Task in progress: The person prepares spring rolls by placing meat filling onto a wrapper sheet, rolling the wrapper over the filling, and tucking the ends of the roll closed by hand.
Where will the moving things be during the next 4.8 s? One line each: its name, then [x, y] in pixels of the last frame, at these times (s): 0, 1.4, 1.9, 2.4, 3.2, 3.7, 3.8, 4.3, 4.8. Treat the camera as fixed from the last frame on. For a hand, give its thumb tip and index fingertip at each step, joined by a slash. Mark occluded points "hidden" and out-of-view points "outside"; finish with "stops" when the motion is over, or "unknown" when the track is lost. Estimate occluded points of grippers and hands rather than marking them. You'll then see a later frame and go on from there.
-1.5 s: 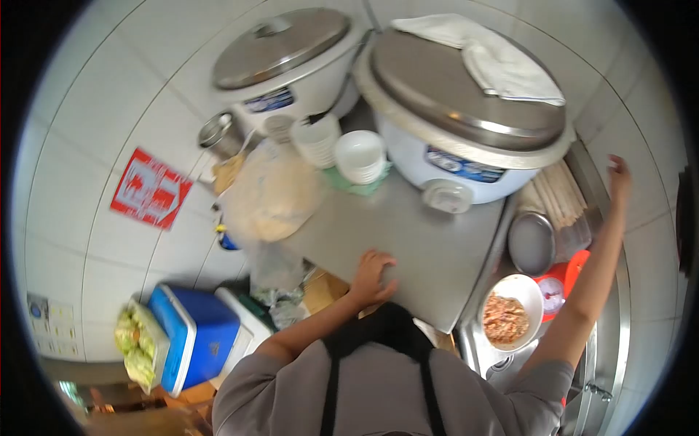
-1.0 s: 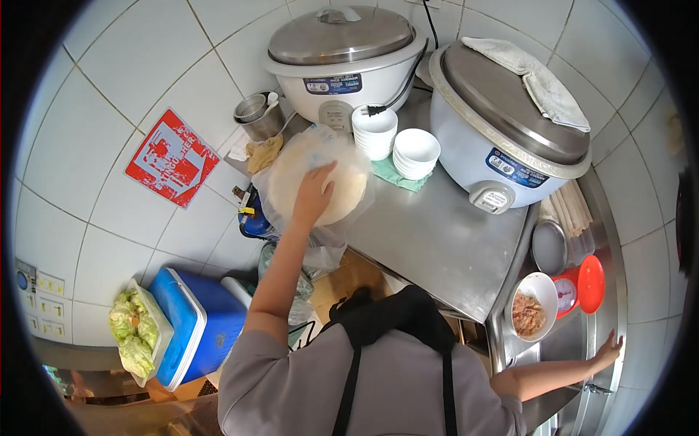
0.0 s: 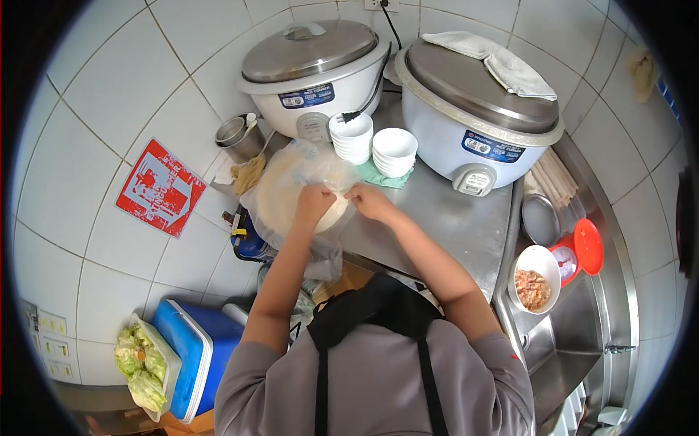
round spring roll wrapper: [317, 201] [449, 243] stops
portion of meat filling: hidden hidden hidden hidden hidden [546, 275] [565, 270] [580, 243] [588, 246]
left hand: [332, 197]/[328, 195] [423, 249]/[423, 237] [420, 246]/[425, 225] [421, 251]/[423, 227] [410, 244]/[413, 236] stops
right hand: [354, 201]/[347, 198] [485, 259]/[491, 252] [483, 251]/[485, 244] [486, 254]/[488, 246] [507, 272]/[512, 269] [550, 271]/[548, 265] [571, 263]/[567, 258] [591, 235]/[592, 230] [534, 259]/[533, 260]

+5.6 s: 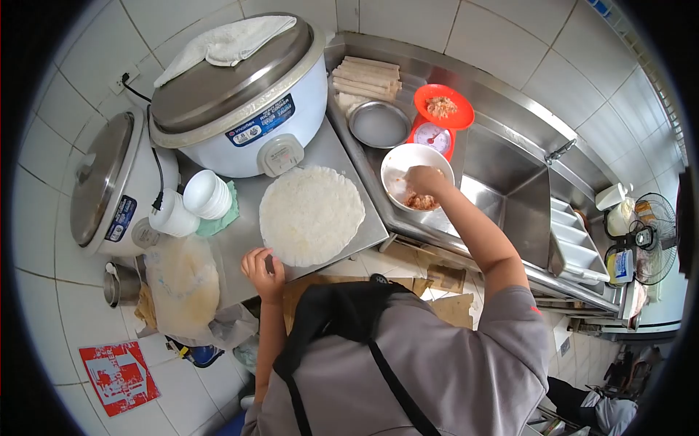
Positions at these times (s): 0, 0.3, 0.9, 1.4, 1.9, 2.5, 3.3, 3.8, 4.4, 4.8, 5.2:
right hand: [410, 188]/[410, 187] [402, 191]/[403, 191] [412, 186]/[403, 180] [391, 196]/[391, 196] [445, 122]/[439, 127] [446, 96]/[456, 89] [453, 91]/[452, 86] [454, 89]/[454, 87] [434, 151]/[432, 147] [449, 90]/[449, 87] [421, 110]/[427, 115]

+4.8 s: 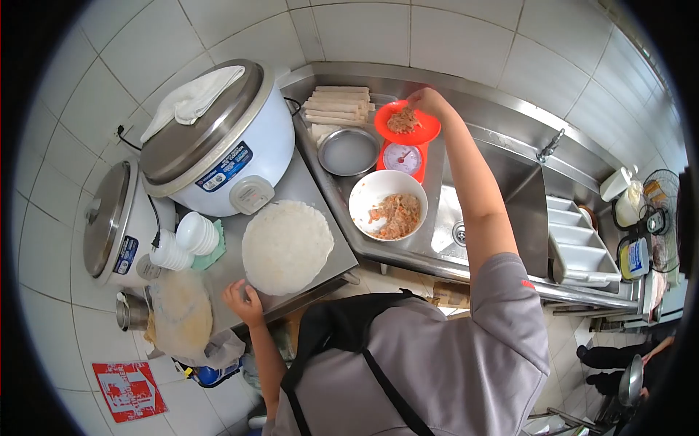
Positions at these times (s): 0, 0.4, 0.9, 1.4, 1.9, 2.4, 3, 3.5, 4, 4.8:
portion of meat filling: [403, 121] [396, 128] [362, 133] [267, 247] [273, 245] [267, 250] [271, 247] [265, 250] [273, 245] [272, 254]
left hand: [248, 287]/[242, 282] [248, 287]/[243, 282] [247, 289]/[241, 282] [264, 252]/[261, 243] [273, 251]/[262, 232] [275, 258]/[265, 246] [274, 257]/[265, 242] [272, 258]/[267, 245] [264, 250]/[262, 241] [273, 260]/[265, 247]
right hand: [409, 104]/[411, 100] [387, 130]/[393, 134] [363, 131]/[354, 125] [276, 239]/[256, 232] [292, 242]/[281, 226] [282, 249]/[276, 238] [275, 236]/[275, 233] [269, 249]/[269, 245] [381, 204]/[382, 203] [283, 254]/[279, 246]

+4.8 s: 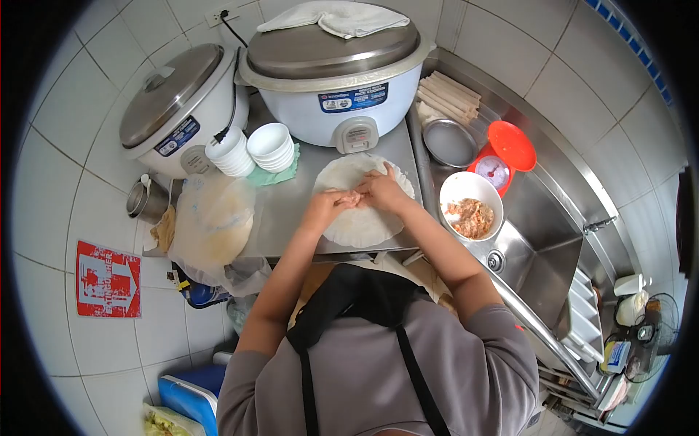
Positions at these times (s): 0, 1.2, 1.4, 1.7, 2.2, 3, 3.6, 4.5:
portion of meat filling: [356, 202] [347, 203] [353, 199] [364, 195] [371, 194] [363, 199] [370, 197] [361, 199]
left hand: [351, 207]/[348, 192] [341, 209]/[340, 200] [350, 203]/[347, 193] [359, 201]/[357, 195] [375, 198]/[373, 190] [395, 196]/[393, 183] [377, 203]/[373, 190] [337, 210]/[336, 199]
right hand: [362, 206]/[359, 196] [348, 209]/[349, 201] [356, 211]/[357, 197] [362, 208]/[364, 188] [375, 204]/[374, 187] [396, 198]/[393, 183] [384, 199]/[379, 186] [343, 207]/[344, 201]

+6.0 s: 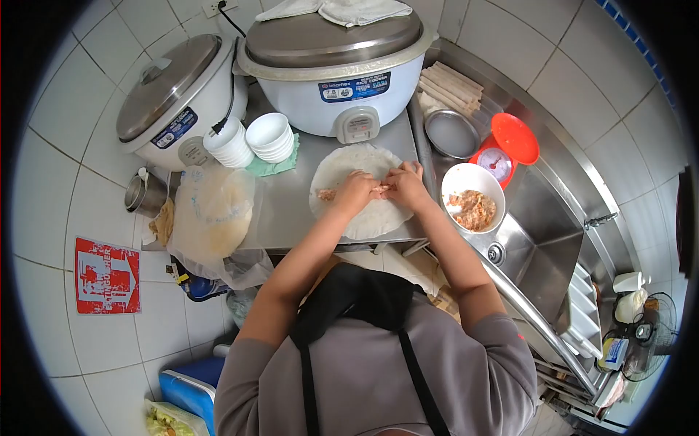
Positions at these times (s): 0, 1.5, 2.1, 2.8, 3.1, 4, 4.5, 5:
round spring roll wrapper: [362, 192] [357, 171] [361, 171] [355, 174] [355, 176] [356, 182] [352, 186] [357, 191]
left hand: [379, 198]/[380, 183] [337, 163]/[330, 161] [338, 149]/[331, 158] [332, 153]/[329, 165] [332, 155]/[332, 164] [362, 196]/[360, 186] [394, 206]/[392, 190] [346, 216]/[343, 198]
right hand: [384, 198]/[382, 184] [388, 159]/[388, 156] [331, 188]/[335, 185] [336, 202]/[334, 189] [344, 203]/[341, 187] [374, 176]/[371, 172] [379, 170]/[373, 167] [370, 210]/[368, 199]

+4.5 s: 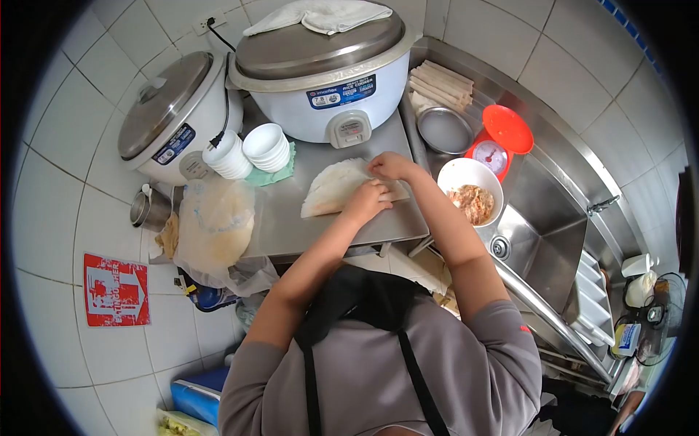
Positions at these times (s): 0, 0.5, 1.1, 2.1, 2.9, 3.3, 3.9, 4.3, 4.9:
left hand: [390, 205]/[388, 191] [344, 218]/[339, 201] [324, 222]/[322, 213] [350, 206]/[348, 196] [321, 211]/[316, 197] [323, 211]/[317, 199] [322, 211]/[316, 199] [321, 211]/[313, 196] [345, 210]/[345, 200]
right hand: [374, 172]/[369, 169] [367, 211]/[365, 200] [378, 208]/[378, 199] [358, 198]/[357, 193] [354, 185]/[355, 180] [441, 139]/[450, 147] [327, 192]/[339, 181] [342, 188]/[353, 185] [370, 197]/[370, 193]

